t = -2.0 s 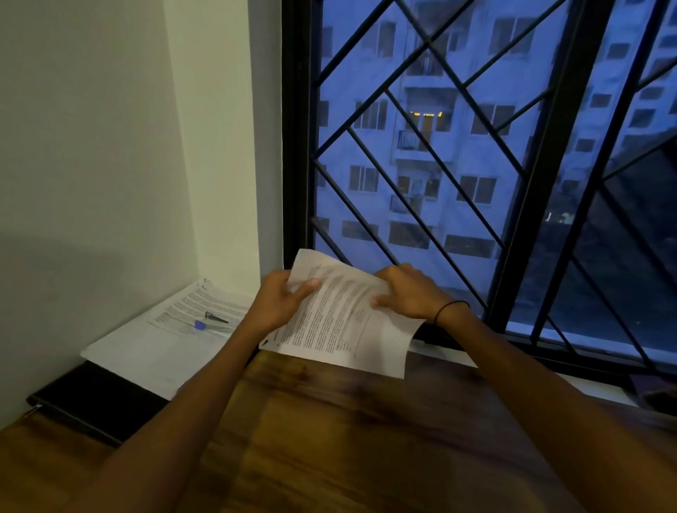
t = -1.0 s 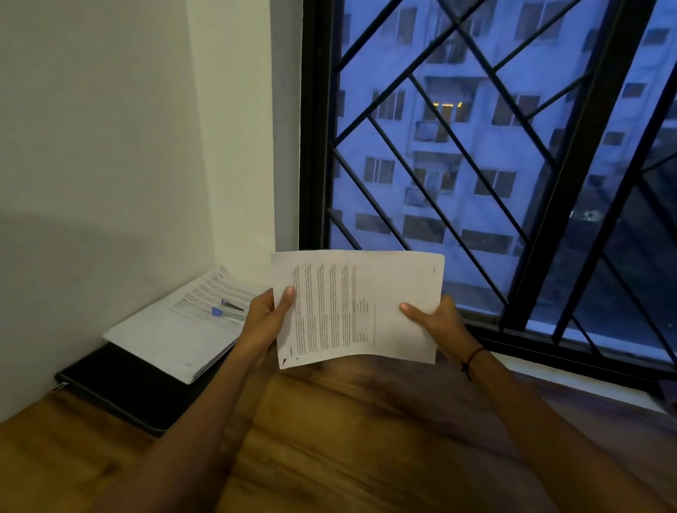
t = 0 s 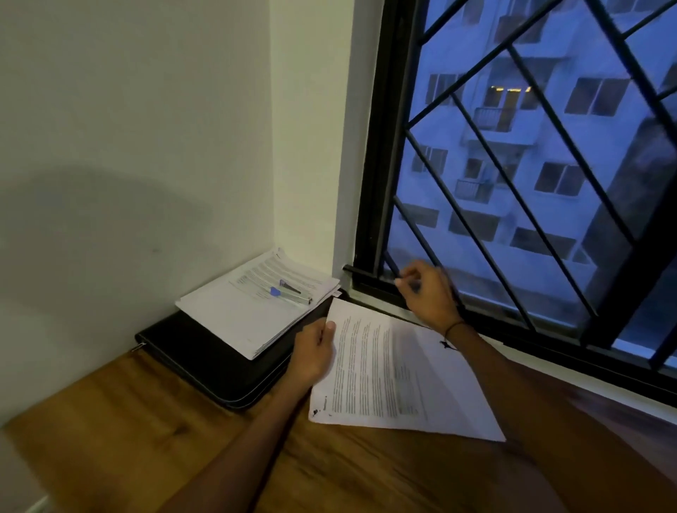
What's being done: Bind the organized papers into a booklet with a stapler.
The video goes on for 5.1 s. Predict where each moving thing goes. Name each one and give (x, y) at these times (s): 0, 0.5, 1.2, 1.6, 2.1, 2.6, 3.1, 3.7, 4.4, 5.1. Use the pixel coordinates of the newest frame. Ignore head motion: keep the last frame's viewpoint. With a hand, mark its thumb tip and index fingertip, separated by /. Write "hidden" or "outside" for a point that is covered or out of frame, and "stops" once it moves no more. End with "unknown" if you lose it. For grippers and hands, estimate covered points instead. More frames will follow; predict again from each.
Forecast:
thin set of printed sheets: (397, 376) (357, 398) (387, 393) (388, 394) (388, 396) (390, 399) (389, 400) (388, 397) (331, 324) (261, 295)
blue and silver stapler: (290, 292) (285, 289) (329, 283) (338, 305) (337, 308) (332, 309) (329, 313) (362, 312) (390, 290) (328, 287)
left hand: (331, 323)/(335, 341) (314, 336)/(320, 355) (316, 334)/(320, 353) (320, 336)/(323, 351) (323, 335)/(323, 350) (323, 335)/(326, 349) (324, 335)/(323, 355) (320, 334)/(321, 354) (279, 303)/(277, 307) (276, 308)/(257, 287)
right hand: (396, 283)/(401, 278) (283, 293)/(301, 285) (329, 281)/(326, 287) (336, 304)/(332, 302) (329, 319)/(326, 309) (325, 318)/(326, 313) (325, 312)/(334, 315) (360, 337)/(363, 319) (371, 305)/(371, 303) (310, 305)/(309, 299)

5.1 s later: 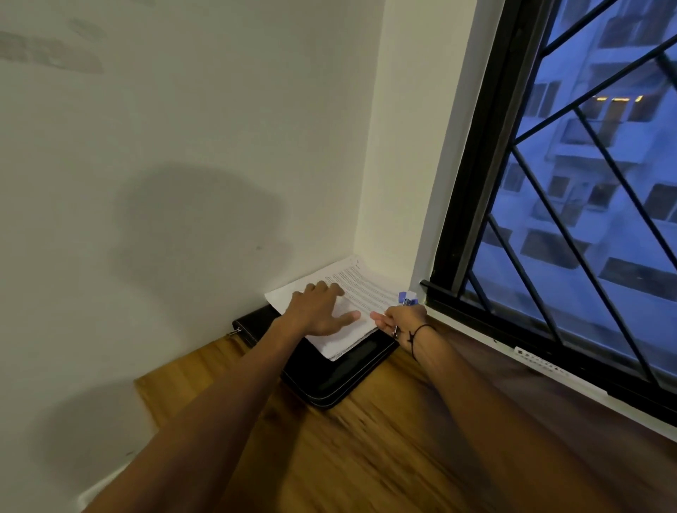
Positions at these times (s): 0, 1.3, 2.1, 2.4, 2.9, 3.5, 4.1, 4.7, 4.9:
thin set of printed sheets: (344, 299) (336, 312) (442, 402) (555, 496) outside outside outside outside outside
stack of printed papers: (338, 309) (333, 318) (477, 482) outside outside outside outside outside outside
blue and silver stapler: (408, 300) (357, 304) (472, 392) (595, 488) outside outside outside outside outside
dark zippered folder: (323, 362) (328, 364) outside outside outside outside outside outside outside
left hand: (358, 314)/(339, 292) (305, 307)/(275, 289) (400, 393)/(365, 371) (495, 466)/(455, 422) (604, 503)/(580, 466) (594, 475)/(582, 449) (594, 480)/(585, 462) (573, 473)/(578, 443) (559, 456)/(566, 440)
right hand: (388, 316)/(387, 309) (348, 316)/(382, 299) (464, 413)/(494, 396) (579, 510)/(616, 494) outside outside outside outside outside

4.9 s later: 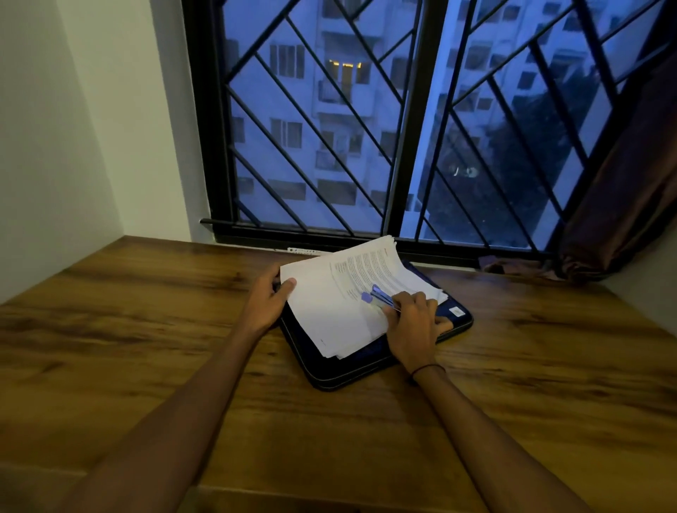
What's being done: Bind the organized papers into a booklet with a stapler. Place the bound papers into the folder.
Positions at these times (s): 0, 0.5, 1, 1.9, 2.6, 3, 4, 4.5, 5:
thin set of printed sheets: (349, 296) (337, 304) (394, 304) (537, 351) (550, 352) stops
stack of printed papers: (351, 301) (339, 308) (396, 308) (538, 357) (550, 356) stops
blue and silver stapler: (380, 298) (361, 303) (410, 307) (559, 346) (565, 351) stops
dark zippered folder: (354, 354) (354, 354) (354, 354) (354, 354) (372, 326) (344, 321) (337, 324) (334, 327) (347, 336)
left hand: (293, 279)/(295, 269) (298, 287)/(288, 273) (358, 283)/(353, 278) (497, 333)/(467, 322) (345, 297)/(328, 280) (306, 311)/(301, 289) (256, 331)/(277, 306) (264, 314)/(285, 302) (283, 305)/(295, 303)
right hand: (391, 306)/(395, 303) (369, 312)/(375, 308) (415, 317)/(422, 318) (559, 353)/(573, 348) (406, 324)/(422, 306) (388, 308)/(397, 309) (248, 352)/(246, 345) (327, 383)/(327, 376) (382, 384)/(382, 386)

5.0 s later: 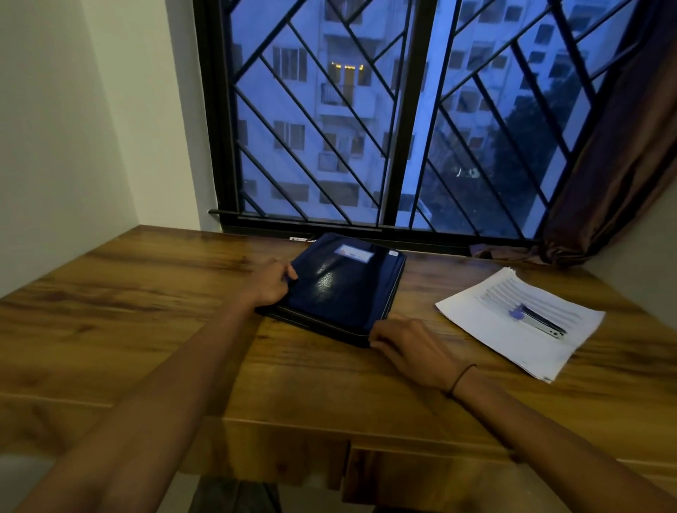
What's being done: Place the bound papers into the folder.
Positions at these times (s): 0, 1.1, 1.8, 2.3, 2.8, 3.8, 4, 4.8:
dark zippered folder: (338, 290) (335, 285) (317, 272) (307, 267) (304, 269) (302, 237) (303, 238) (315, 265)
left hand: (285, 280)/(296, 279) (320, 302)/(329, 281) (375, 302)/(368, 269) (372, 297)/(375, 269) (358, 298)/(371, 271) (308, 175)/(296, 171) (299, 185)/(287, 152) (254, 258)/(233, 275)
right hand: (371, 342)/(372, 345) (426, 280)/(424, 279) (412, 293)/(413, 298) (396, 272)/(398, 279) (393, 252)/(397, 255) (362, 213)/(366, 209) (364, 211)/(366, 209) (371, 223)/(400, 215)

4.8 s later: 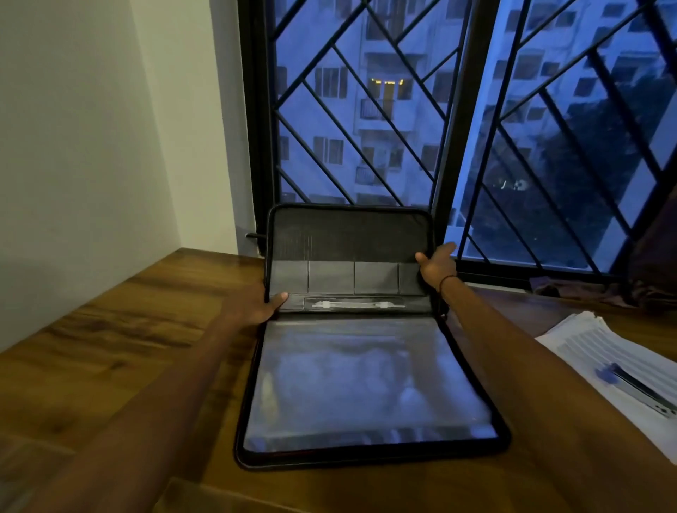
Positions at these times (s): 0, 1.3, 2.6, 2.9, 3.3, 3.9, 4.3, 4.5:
thin set of printed sheets: (613, 381) (613, 381) (613, 381) (613, 381) (602, 362) (566, 345) (560, 337) (550, 318)
blue and silver stapler: (637, 388) (637, 388) hidden (623, 372) (638, 367) (667, 392) outside outside
dark zippered folder: (358, 323) (321, 371) (450, 347) stops
left hand: (288, 293)/(266, 310) (345, 327)/(326, 309) (543, 349)/(505, 353) (546, 360)/(519, 347) (542, 317)/(531, 317) (511, 333)/(481, 306) (490, 328)/(482, 317) (496, 319)/(499, 307)
right hand: (416, 255)/(449, 246) (326, 272)/(321, 264) (597, 366)/(620, 344) (597, 376)/(613, 370) (628, 369)/(642, 368) (640, 380)/(663, 373) (584, 352)/(607, 359) (563, 324)/(570, 346)

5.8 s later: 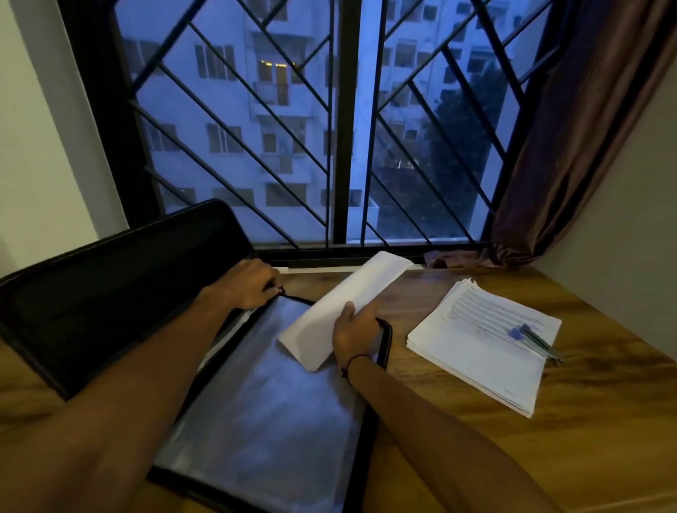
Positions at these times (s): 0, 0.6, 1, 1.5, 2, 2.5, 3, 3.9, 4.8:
thin set of printed sheets: (341, 310) (345, 295) (348, 292) (362, 289) (379, 280) (366, 245) (340, 229) (342, 267) (335, 269)
dark zippered folder: (212, 370) (238, 390) (250, 388) (256, 385) (256, 385) (262, 378) stops
left hand: (275, 290)/(276, 288) (260, 314)/(259, 300) (284, 310)/(273, 281) (310, 320)/(302, 305) (298, 310)/(293, 294) (313, 301)/(308, 283) (317, 303)/(312, 276) (320, 294)/(308, 267) (320, 294)/(307, 270)
right hand: (354, 302)/(361, 305) (353, 286)/(359, 287) (353, 282)/(360, 280) (367, 284)/(370, 279) (383, 275)/(392, 273) (370, 231)/(378, 234) (328, 222)/(335, 218) (319, 258)/(337, 229) (308, 257)/(351, 239)

